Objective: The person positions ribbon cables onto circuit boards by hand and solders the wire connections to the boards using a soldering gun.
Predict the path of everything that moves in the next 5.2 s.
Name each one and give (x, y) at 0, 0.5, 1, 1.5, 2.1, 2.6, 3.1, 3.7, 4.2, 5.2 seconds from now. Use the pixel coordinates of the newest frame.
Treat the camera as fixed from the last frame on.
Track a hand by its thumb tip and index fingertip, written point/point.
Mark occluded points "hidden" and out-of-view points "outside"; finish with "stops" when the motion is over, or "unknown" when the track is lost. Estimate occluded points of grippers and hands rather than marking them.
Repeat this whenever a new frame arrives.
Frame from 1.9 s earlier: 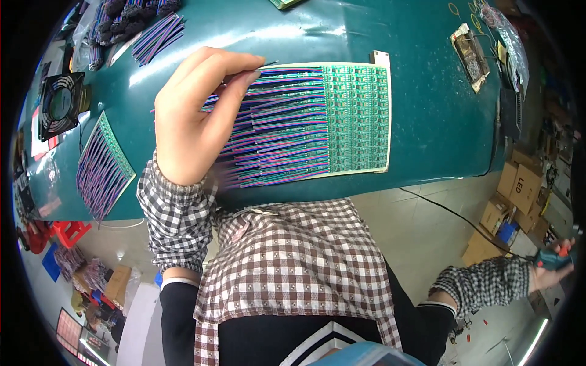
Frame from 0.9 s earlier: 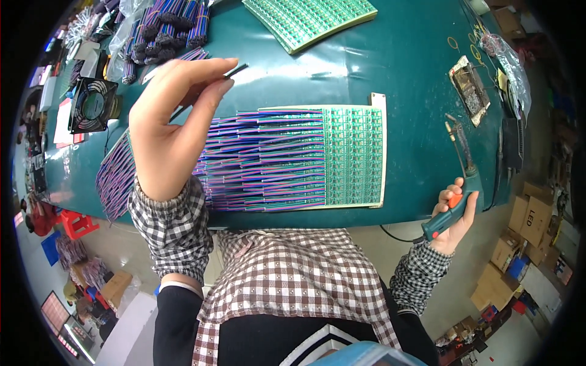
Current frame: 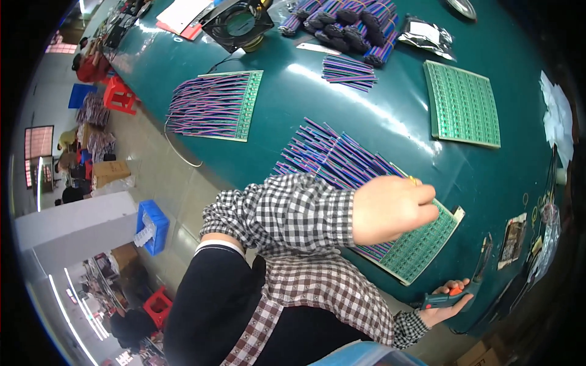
left hand: (411, 222)/(423, 215) (404, 188)/(421, 184) (396, 173)/(409, 173) (397, 177)/(408, 174) (401, 184)/(413, 180) (395, 165)/(414, 163) (418, 190)/(433, 191) (400, 175)/(418, 178) (399, 201)/(410, 196) (395, 190)/(405, 186)
right hand: (468, 297)/(466, 279) (469, 294)/(467, 277) (465, 292)/(461, 276) (464, 298)/(461, 281) (469, 297)/(467, 281) (465, 297)/(462, 278) (460, 308)/(458, 284) (460, 310)/(459, 285) (466, 303)/(465, 285) (468, 297)/(466, 278)

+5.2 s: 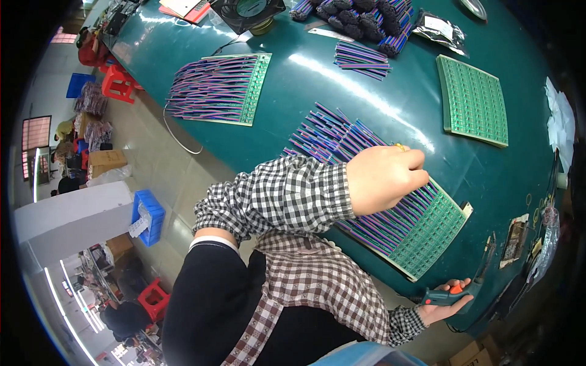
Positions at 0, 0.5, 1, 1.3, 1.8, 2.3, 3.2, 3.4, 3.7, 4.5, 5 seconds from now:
teal soldering gun: (474, 286) (470, 282) (468, 285) (470, 291) (474, 288) (475, 288) (465, 295) (464, 293) (462, 294) (456, 292) (448, 289)
left hand: (407, 184)/(418, 180) (404, 171)/(421, 171) (432, 192)/(449, 196) (427, 194)/(441, 193) (433, 200)/(442, 197) (433, 200)/(443, 198) (425, 211)/(441, 203) (423, 211)/(440, 203) (431, 205)/(448, 200) (424, 210)/(444, 202) (426, 209)/(440, 202)
right hand: (469, 298)/(468, 279) (465, 296)/(462, 278) (462, 298)/(458, 279) (464, 305)/(462, 285) (469, 300)/(466, 283) (469, 303)/(467, 285) (452, 309)/(454, 289) (452, 308)/(455, 288) (449, 308)/(452, 288) (442, 306)/(445, 286) (434, 300)/(433, 288)

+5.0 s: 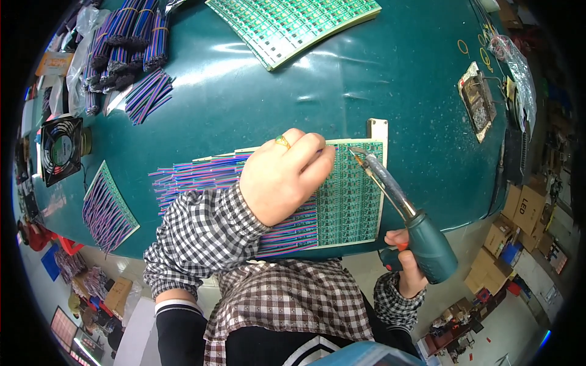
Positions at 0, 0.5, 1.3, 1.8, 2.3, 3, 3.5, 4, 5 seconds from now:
teal soldering gun: (419, 224) (413, 225) (407, 224) (414, 226) (415, 227) (410, 225) (410, 225) (409, 227) (445, 144)
left hand: (317, 171)/(327, 151) (317, 170)/(327, 151) (318, 171)/(326, 153) (318, 170)/(326, 154) (318, 171)/(326, 153) (318, 171)/(325, 154) (318, 171)/(325, 155) (320, 175)/(327, 158) (336, 149)/(330, 142)
right hand: (404, 253)/(402, 229) (380, 259)/(401, 230) (372, 254)/(393, 232) (377, 256)/(397, 232) (377, 259)/(401, 231) (376, 259)/(398, 233) (376, 258)/(398, 232) (374, 259)/(397, 234) (448, 194)/(438, 176)

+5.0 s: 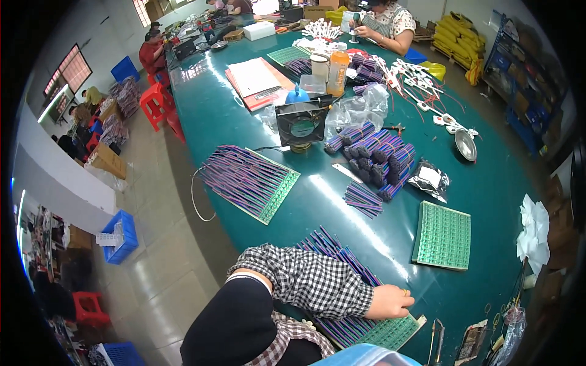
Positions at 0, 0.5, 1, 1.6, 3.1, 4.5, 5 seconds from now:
teal soldering gun: (437, 352) (439, 352) (439, 355) outside outside outside outside

